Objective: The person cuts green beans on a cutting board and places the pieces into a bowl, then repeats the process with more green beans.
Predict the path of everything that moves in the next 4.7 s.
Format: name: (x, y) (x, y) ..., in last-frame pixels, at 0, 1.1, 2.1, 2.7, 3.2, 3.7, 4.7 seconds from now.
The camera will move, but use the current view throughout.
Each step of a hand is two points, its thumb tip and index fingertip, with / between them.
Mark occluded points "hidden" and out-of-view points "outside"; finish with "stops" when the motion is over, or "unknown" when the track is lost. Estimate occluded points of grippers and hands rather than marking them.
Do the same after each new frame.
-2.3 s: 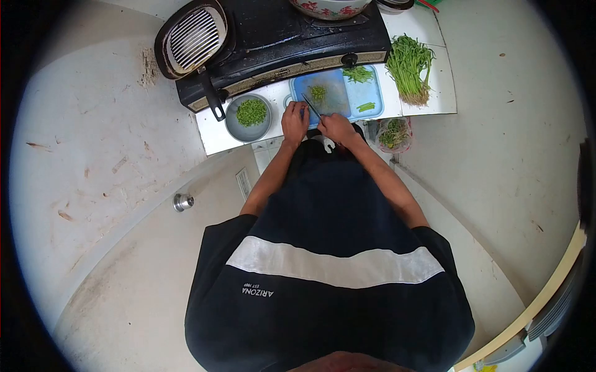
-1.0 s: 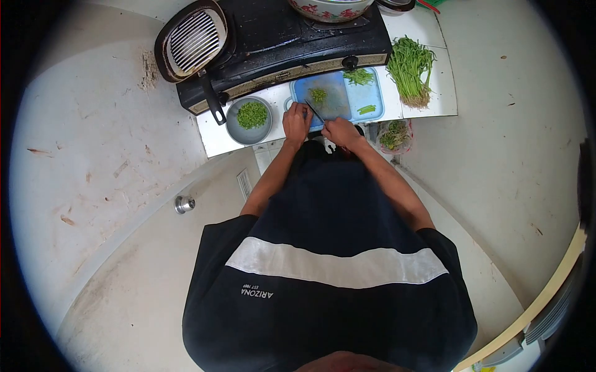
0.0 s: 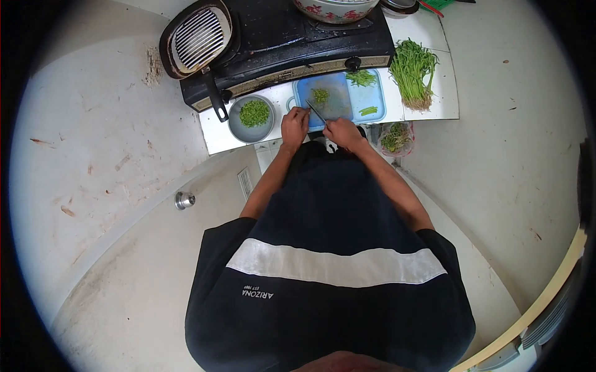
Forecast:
kitchen knife with red handle: (322, 119) (329, 110) (336, 112) (326, 105) (332, 102) (338, 95) (391, 139)
left hand: (308, 114)/(308, 111) (326, 125)/(335, 105) (309, 114)/(308, 104) (301, 113)/(301, 104) (318, 109)/(315, 94) (330, 118)/(326, 90) (369, 114)/(372, 107)
right hand: (325, 129)/(331, 130) (336, 120)/(346, 110) (346, 120)/(350, 115) (333, 111)/(337, 107) (335, 110)/(342, 109) (339, 102)/(340, 108) (391, 142)/(390, 147)

